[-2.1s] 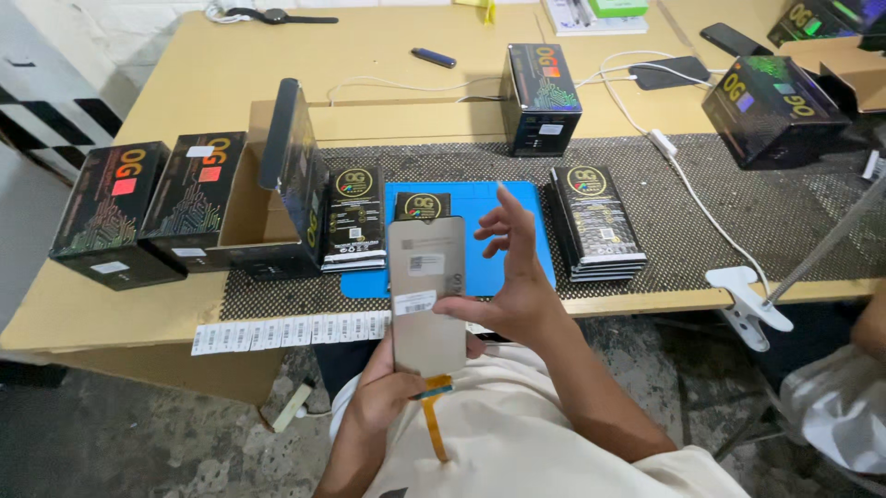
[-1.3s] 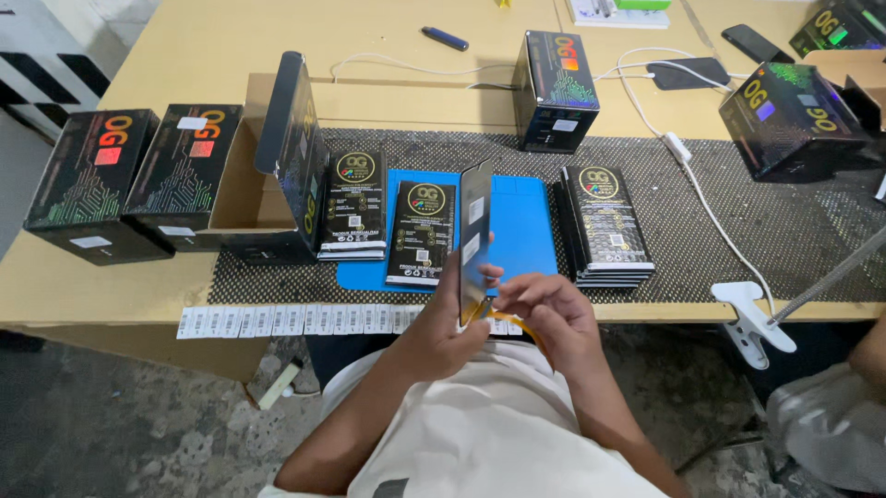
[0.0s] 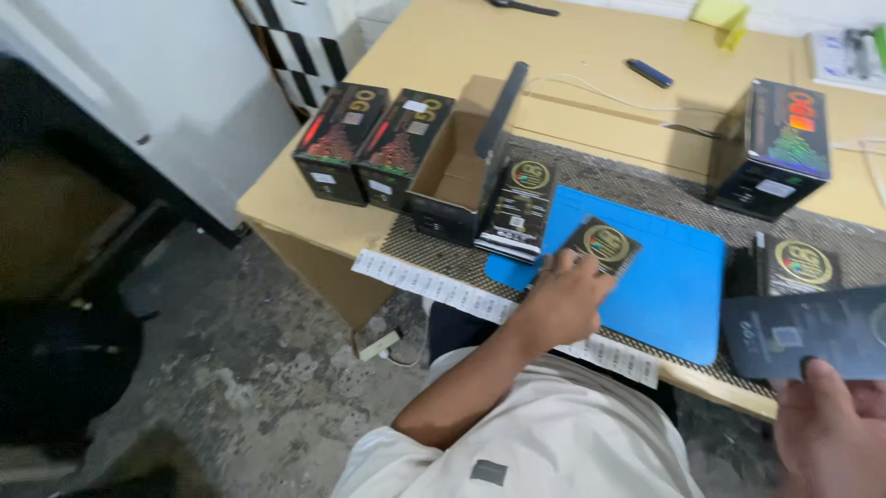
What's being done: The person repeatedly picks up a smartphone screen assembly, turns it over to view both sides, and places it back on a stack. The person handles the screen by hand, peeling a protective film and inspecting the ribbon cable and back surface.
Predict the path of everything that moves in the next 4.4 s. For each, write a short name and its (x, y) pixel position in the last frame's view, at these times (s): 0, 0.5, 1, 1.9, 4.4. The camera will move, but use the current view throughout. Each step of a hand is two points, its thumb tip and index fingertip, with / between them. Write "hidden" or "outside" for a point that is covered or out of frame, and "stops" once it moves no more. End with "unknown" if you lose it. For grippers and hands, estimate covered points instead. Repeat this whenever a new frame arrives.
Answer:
phone screen with orange ribbon cable: (817, 333) (803, 327) (789, 322) (666, 252) hidden
black OG screen sleeve: (592, 257) (622, 301) (604, 316) (590, 304) hidden
black OG screen sleeve: (521, 202) (521, 202) (521, 202) (521, 202) (548, 231)
left hand: (591, 316)/(599, 302) (639, 338)/(631, 291) (606, 343)/(626, 274) (598, 347)/(593, 250) (558, 283)/(535, 261)

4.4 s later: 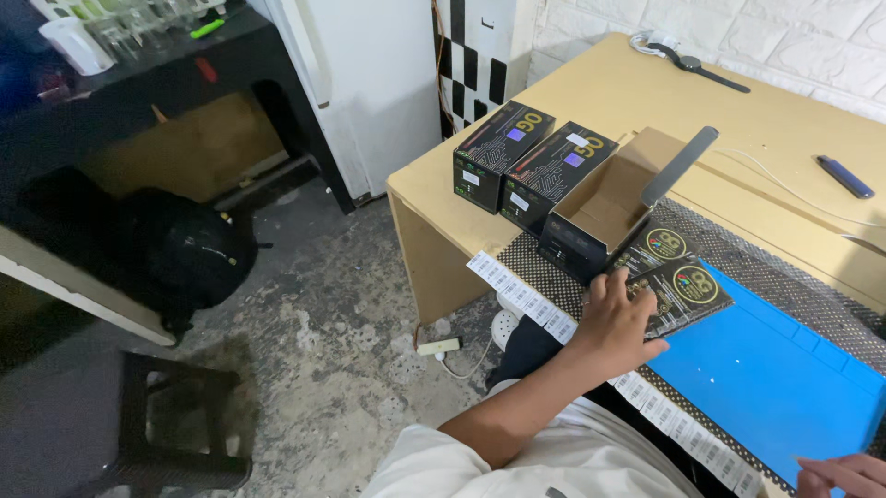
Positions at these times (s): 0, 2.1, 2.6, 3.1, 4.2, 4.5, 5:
black OG screen sleeve: (670, 299) (741, 340) (721, 335) (750, 329) stops
phone screen with orange ribbon cable: hidden hidden hidden hidden (837, 472) (819, 469) (824, 336)
left hand: (666, 355)/(647, 323) (677, 407)/(657, 342) (643, 362)/(671, 351) (642, 356)/(664, 360) (647, 363)/(670, 373) (709, 396)/(755, 402) (736, 438)/(820, 379)

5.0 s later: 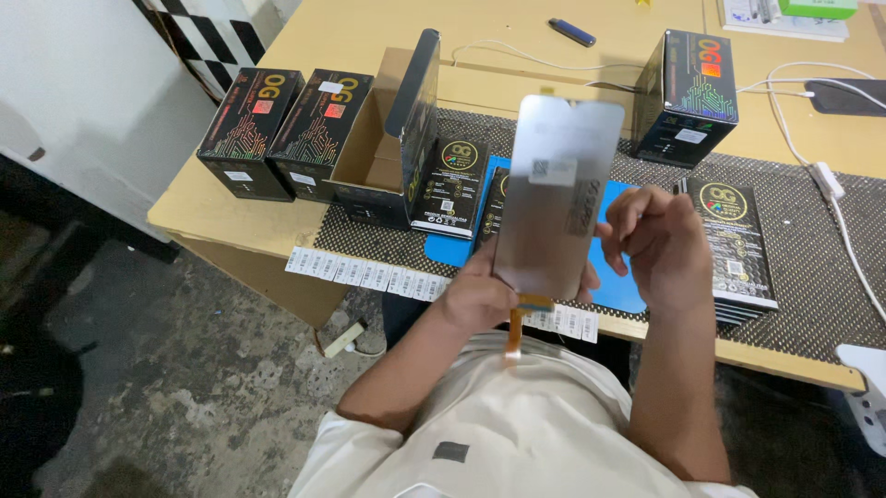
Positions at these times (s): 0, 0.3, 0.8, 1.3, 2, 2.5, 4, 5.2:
phone screen with orange ribbon cable: (556, 198) (531, 148) (530, 177) (526, 178) (495, 159) (482, 159) (523, 189) (570, 219)
left hand: (535, 319)/(568, 237) (521, 290)/(554, 173) (523, 312)/(555, 193) (513, 314)/(561, 196) (500, 279)/(515, 177) (495, 267)/(496, 159) (541, 254)/(550, 205) (556, 309)/(567, 222)
right hand: (682, 203)/(627, 243) (568, 296)/(550, 291) (544, 297)/(556, 338) (549, 299)/(549, 327) (509, 327)/(512, 321) (524, 388)/(527, 378) (509, 294)/(605, 207) (565, 333)/(562, 320)

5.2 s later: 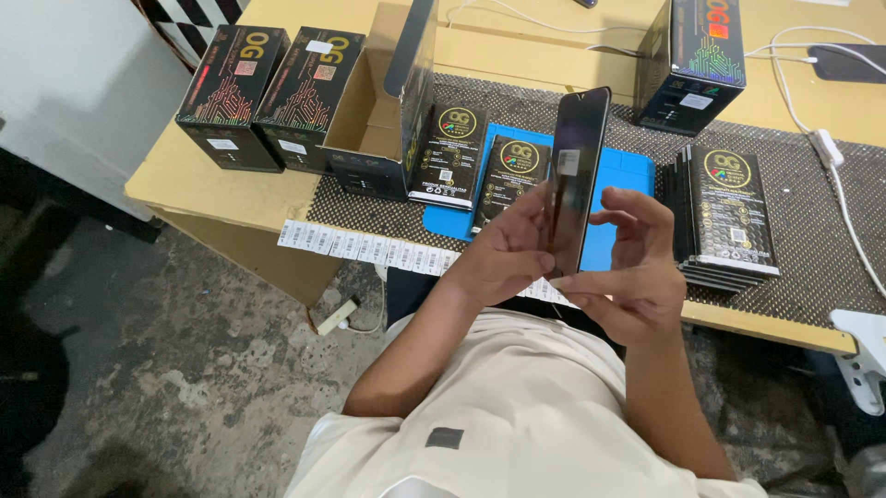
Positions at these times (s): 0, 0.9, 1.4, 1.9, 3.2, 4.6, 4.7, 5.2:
phone screen with orange ribbon cable: (576, 183) (645, 270) (636, 243) (565, 180) (604, 195) (559, 289) (557, 286) (599, 209)
left hand: (559, 277)/(571, 187) (594, 336)/(632, 243) (591, 315)/(611, 220) (566, 271)/(554, 181) (598, 306)/(618, 293) (567, 227)/(584, 186) (566, 227)/(581, 179) (531, 276)/(574, 287)
right hand: (570, 300)/(567, 287) (730, 256)/(656, 193) (718, 216)/(715, 168) (624, 293)/(596, 278) (600, 233)/(587, 172) (556, 319)/(537, 247) (555, 319)/(537, 239) (586, 237)/(598, 181)

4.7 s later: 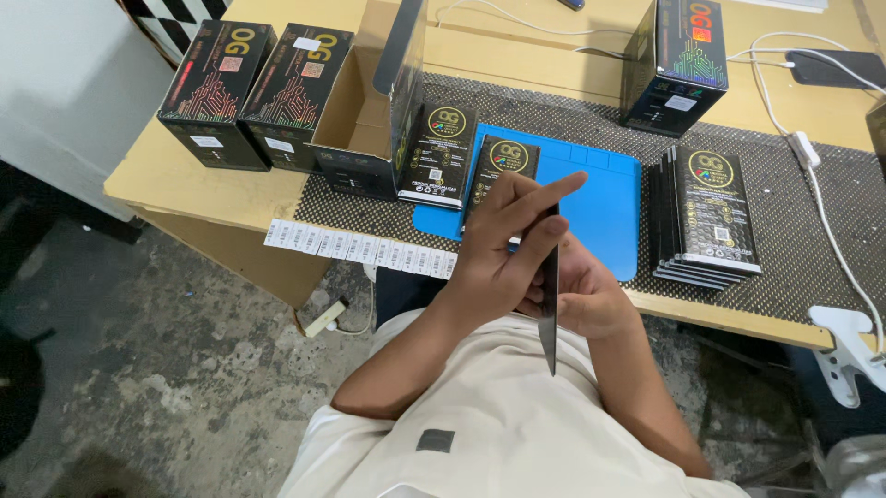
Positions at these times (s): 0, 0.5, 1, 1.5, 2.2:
phone screen with orange ribbon cable: (550, 288) (590, 211) (551, 198) (560, 193) (575, 177)
left hand: (559, 229)/(574, 182) (524, 278)/(567, 289) (485, 244)/(485, 238) (501, 250)/(497, 226) (544, 265)/(536, 247)
right hand: (548, 320)/(530, 241) (577, 239)/(588, 183) (622, 224)/(596, 187) (652, 215)/(654, 201) (550, 231)/(553, 238)

